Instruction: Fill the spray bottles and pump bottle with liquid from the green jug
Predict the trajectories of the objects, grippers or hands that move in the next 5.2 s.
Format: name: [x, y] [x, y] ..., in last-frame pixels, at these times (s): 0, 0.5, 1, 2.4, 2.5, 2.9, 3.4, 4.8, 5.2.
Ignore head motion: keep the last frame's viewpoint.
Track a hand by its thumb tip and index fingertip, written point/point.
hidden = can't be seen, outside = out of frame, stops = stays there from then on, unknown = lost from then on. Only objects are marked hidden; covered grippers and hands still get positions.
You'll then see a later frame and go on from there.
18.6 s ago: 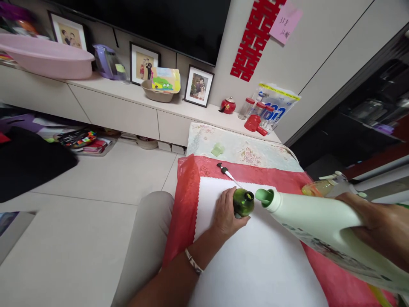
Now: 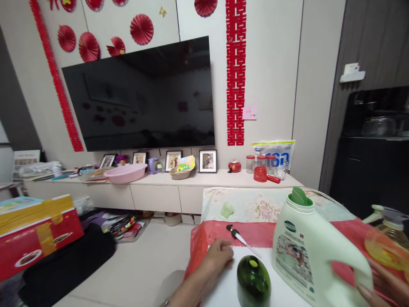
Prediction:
dark green round bottle: [254, 281] [254, 281] [254, 281] [254, 281] [254, 281] [257, 288] hidden outside outside
black pump head with tube: [236, 234] [238, 237] [216, 214] [249, 243] [249, 245] [248, 251] hidden outside outside
left hand: [235, 251]/[232, 245] [239, 231]/[235, 231] [216, 205]/[216, 206] [260, 259]/[255, 239] [259, 262]/[255, 241] [265, 279]/[257, 253] unknown

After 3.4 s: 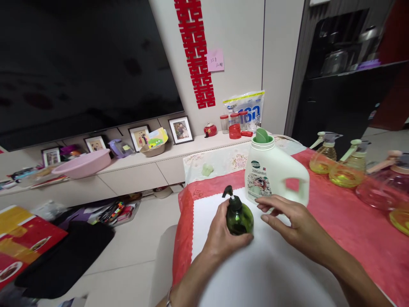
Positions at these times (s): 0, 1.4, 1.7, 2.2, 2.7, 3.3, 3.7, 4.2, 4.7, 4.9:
right hand: [264, 213]/[255, 204] [247, 243]/[251, 239] [255, 242]/[254, 239] [253, 242]/[245, 234] [257, 247]/[246, 238] [255, 246]/[249, 238] [255, 244]/[240, 207] [258, 244]/[240, 202] [257, 245]/[241, 204] [253, 252]/[241, 204]

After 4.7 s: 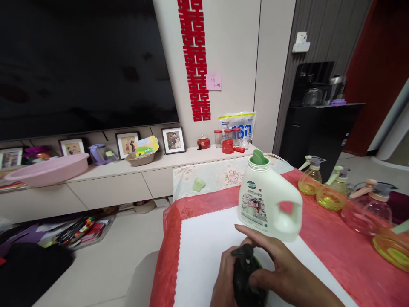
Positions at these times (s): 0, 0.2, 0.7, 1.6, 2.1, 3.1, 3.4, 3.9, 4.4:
left hand: [256, 280]/[247, 246] [257, 287]/[245, 246] [259, 291]/[245, 245] [257, 285]/[246, 244] [257, 281]/[251, 250] [251, 280]/[247, 251] [253, 282]/[249, 254] stops
right hand: [255, 281]/[236, 227] [250, 290]/[236, 227] [254, 286]/[235, 231] [248, 282]/[233, 232] [252, 289]/[233, 259] [246, 293]/[238, 265] [241, 286]/[239, 271] [252, 281]/[246, 273] [254, 284]/[250, 278]

